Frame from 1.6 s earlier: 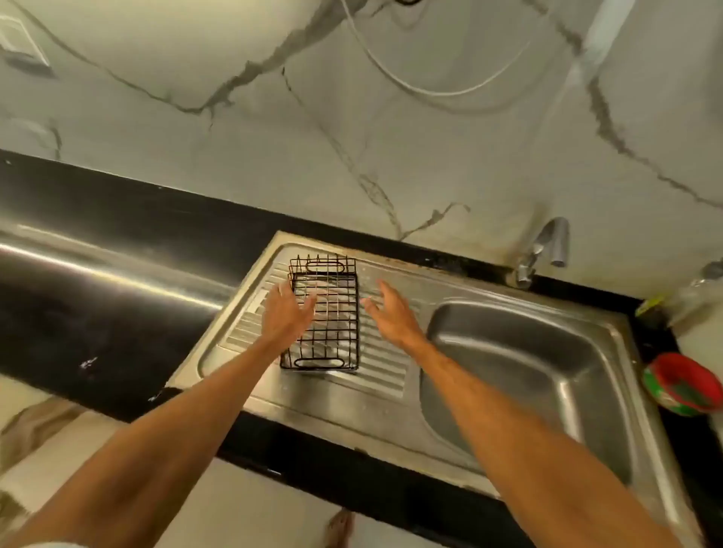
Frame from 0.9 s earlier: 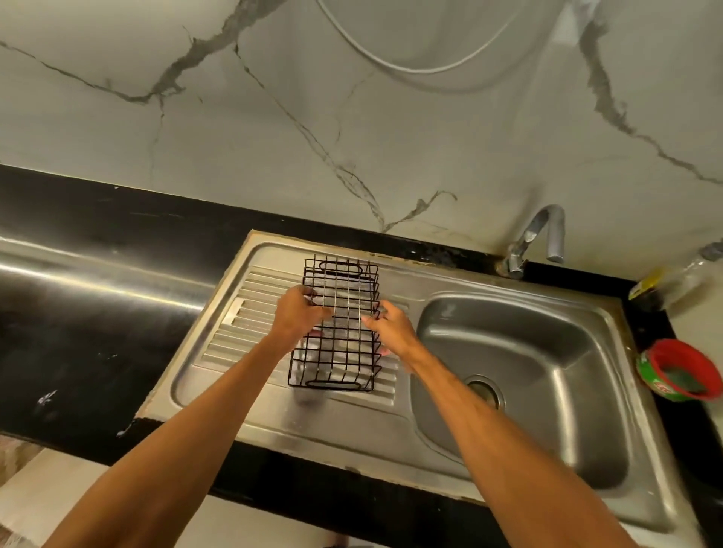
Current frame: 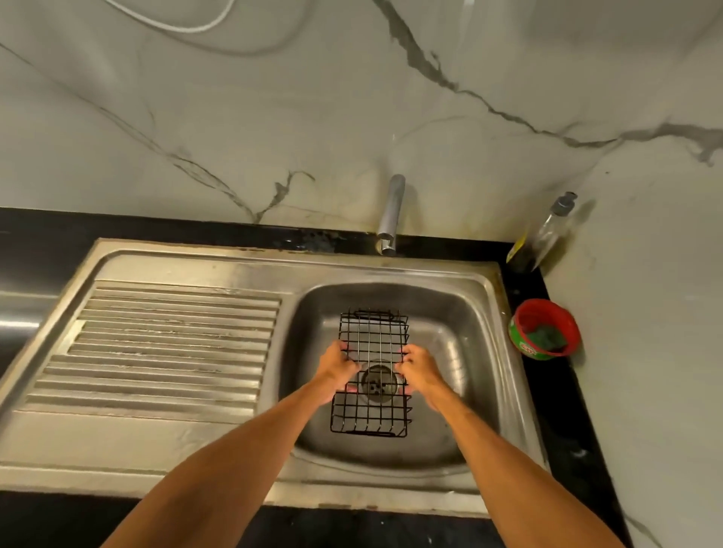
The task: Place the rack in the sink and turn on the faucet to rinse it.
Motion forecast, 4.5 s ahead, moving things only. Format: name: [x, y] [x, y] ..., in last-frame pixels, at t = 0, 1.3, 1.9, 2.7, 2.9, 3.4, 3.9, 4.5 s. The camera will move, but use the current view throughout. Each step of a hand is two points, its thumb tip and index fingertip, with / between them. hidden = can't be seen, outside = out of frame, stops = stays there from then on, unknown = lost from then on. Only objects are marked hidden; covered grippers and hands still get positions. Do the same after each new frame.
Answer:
black wire rack: [372, 374] [366, 375] [366, 375] [366, 375] [366, 375] [368, 375] [370, 373] [379, 358]
left hand: [360, 369]/[355, 353] [335, 282]/[329, 259] [350, 271]/[344, 249] [343, 290]/[338, 267] [342, 309]/[337, 287] [363, 371]/[338, 343] [376, 376]/[345, 330] [378, 377]/[351, 321]
right hand: [400, 368]/[399, 352] [381, 252]/[392, 240] [383, 240]/[389, 237] [386, 279]/[369, 244] [409, 304]/[397, 278] [389, 374]/[404, 351] [391, 374]/[399, 352] [403, 364]/[404, 340]

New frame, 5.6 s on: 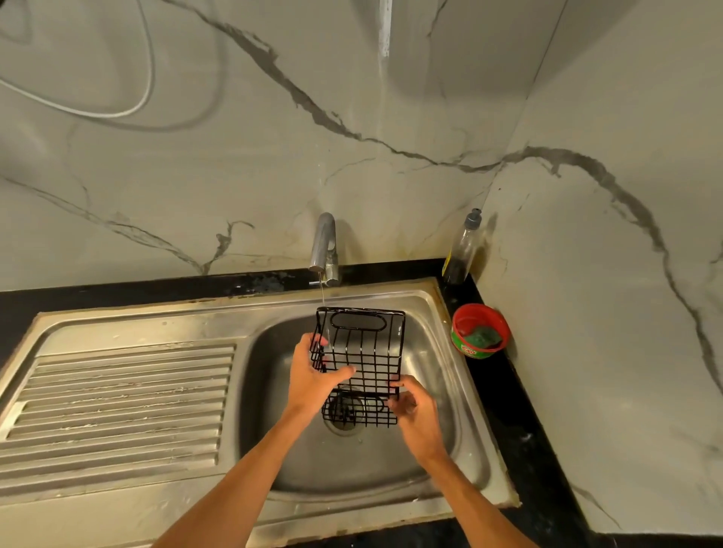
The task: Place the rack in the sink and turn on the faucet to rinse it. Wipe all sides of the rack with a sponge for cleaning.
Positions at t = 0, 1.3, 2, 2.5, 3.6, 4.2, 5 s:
black wire rack: [359, 364] [394, 347] [354, 354] [340, 356] [322, 355] [313, 345] [306, 333]
green sponge: [482, 337] [473, 300] [376, 321] [333, 313] [321, 302] [341, 300] [325, 293]
left hand: [357, 369]/[331, 345] [386, 367]/[356, 321] [367, 379]/[316, 320] [359, 369]/[313, 320] [337, 373]/[291, 317] [320, 364]/[270, 318] [318, 345]/[265, 310]
right hand: [390, 404]/[387, 386] [463, 302]/[479, 270] [390, 332]/[377, 309] [345, 329]/[332, 310] [339, 319]/[317, 299] [354, 313]/[339, 297] [337, 297]/[323, 289]

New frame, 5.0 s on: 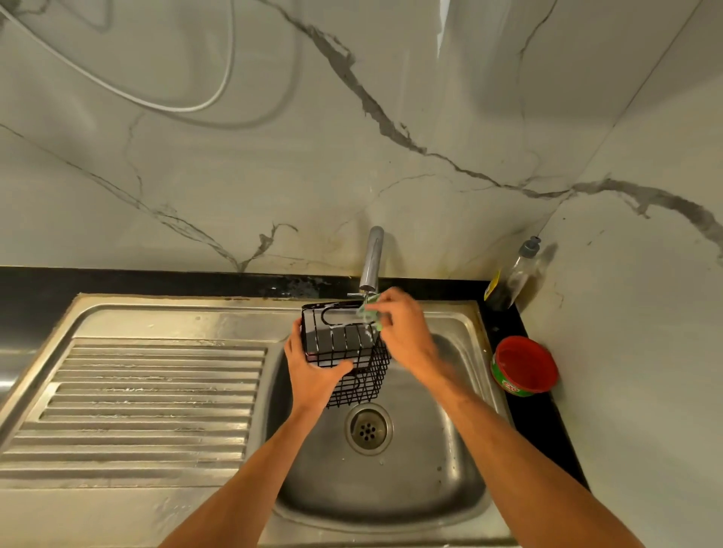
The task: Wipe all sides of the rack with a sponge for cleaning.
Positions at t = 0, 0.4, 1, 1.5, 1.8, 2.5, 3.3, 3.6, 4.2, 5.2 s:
black wire rack: [346, 351] [335, 345] [346, 349] [355, 349] [363, 363] [361, 364] [349, 360] [348, 365] [344, 364] [376, 355]
green sponge: [371, 312] [372, 317] [375, 311] [327, 330] [341, 313] [356, 306] [385, 322] [382, 340] [400, 355] [426, 341]
left hand: [356, 365]/[304, 321] [343, 352]/[291, 315] [350, 359]/[306, 314] [361, 354]/[313, 309] [366, 370]/[335, 314] [366, 375]/[328, 319] [350, 368]/[306, 321] [349, 371]/[305, 325] [319, 373]/[312, 360] [356, 390]/[330, 332]
right hand: [381, 317]/[367, 307] [382, 324]/[369, 312] [385, 315]/[370, 308] [345, 335]/[325, 328] [350, 310]/[338, 301] [369, 314]/[356, 298] [398, 330]/[386, 319] [395, 346]/[381, 337] [400, 357]/[396, 350] [431, 347]/[424, 333]

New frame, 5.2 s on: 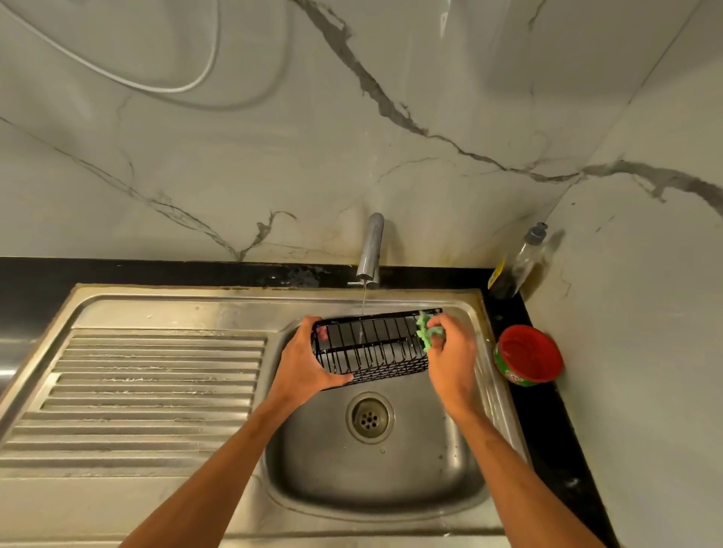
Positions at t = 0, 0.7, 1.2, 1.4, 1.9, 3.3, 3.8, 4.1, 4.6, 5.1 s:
black wire rack: [376, 346] [385, 345] [373, 340] [358, 342] [341, 357] [371, 346] [366, 355] [357, 344] [353, 356] [348, 368]
green sponge: [427, 331] [352, 316] [345, 323] [371, 316] [397, 309] [315, 366] [327, 345] [336, 366] [430, 344] [403, 326]
left hand: [356, 381]/[329, 323] [363, 379]/[339, 322] [353, 380]/[322, 324] [340, 382]/[307, 327] [324, 398]/[289, 345] [342, 384]/[316, 337] [346, 393]/[313, 334] [339, 383]/[303, 332] [330, 402]/[289, 355] [338, 431]/[302, 387]
right hand: [433, 337]/[426, 323] [369, 326]/[357, 303] [356, 341]/[340, 321] [376, 332]/[367, 310] [405, 320]/[397, 298] [327, 379]/[309, 363] [342, 351]/[325, 339] [353, 371]/[335, 365] [431, 345]/[428, 332] [410, 322]/[405, 314]

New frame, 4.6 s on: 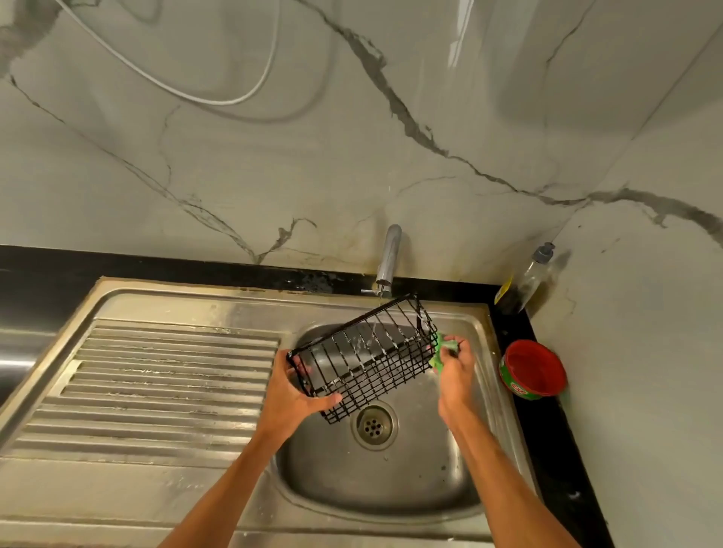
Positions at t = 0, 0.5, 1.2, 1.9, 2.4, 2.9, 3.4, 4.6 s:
black wire rack: [366, 358] [361, 370] [371, 369] [361, 366] [362, 371] [361, 373] [351, 379] [355, 390]
green sponge: [441, 351] [416, 332] [404, 338] [371, 323] [370, 322] [340, 343] [366, 325] [322, 355]
left hand: [345, 400]/[304, 354] [350, 430]/[314, 386] [382, 388]/[348, 350] [365, 390]/[343, 345] [371, 392]/[350, 344] [361, 396]/[341, 344] [351, 403]/[328, 348] [350, 414]/[332, 356]
right hand: [441, 353]/[439, 340] [423, 328]/[419, 321] [406, 334]/[402, 333] [386, 331]/[370, 315] [381, 334]/[368, 318] [363, 355]/[341, 338] [381, 340]/[363, 323] [333, 358]/[316, 340]

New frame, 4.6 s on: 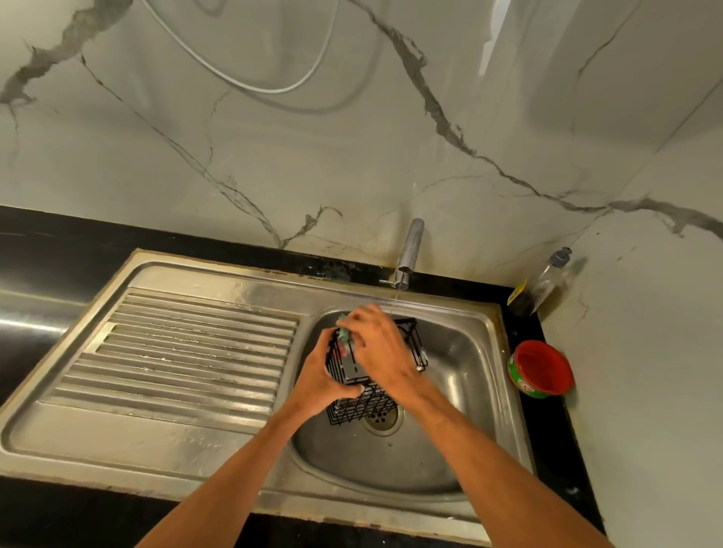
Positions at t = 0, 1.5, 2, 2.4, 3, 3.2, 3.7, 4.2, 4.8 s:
black wire rack: [371, 369] [388, 355] [400, 354] [404, 350] [390, 347] [379, 346] [385, 339] [369, 338] [374, 336]
green sponge: [343, 333] [435, 338] [380, 317] [355, 314] [394, 319] [417, 316] [380, 319] [409, 298] [430, 293]
left hand: [364, 392]/[351, 336] [370, 381]/[350, 321] [374, 380]/[355, 323] [378, 369]/[356, 317] [369, 376]/[343, 317] [367, 375]/[343, 319] [365, 372]/[337, 319] [358, 369]/[327, 316] [355, 368]/[326, 317]
right hand: [354, 337]/[339, 319] [439, 341]/[433, 331] [388, 325]/[380, 309] [358, 342]/[348, 322] [396, 333]/[389, 311] [415, 326]/[410, 309] [389, 344]/[377, 327] [412, 320]/[404, 298] [438, 307]/[431, 290]

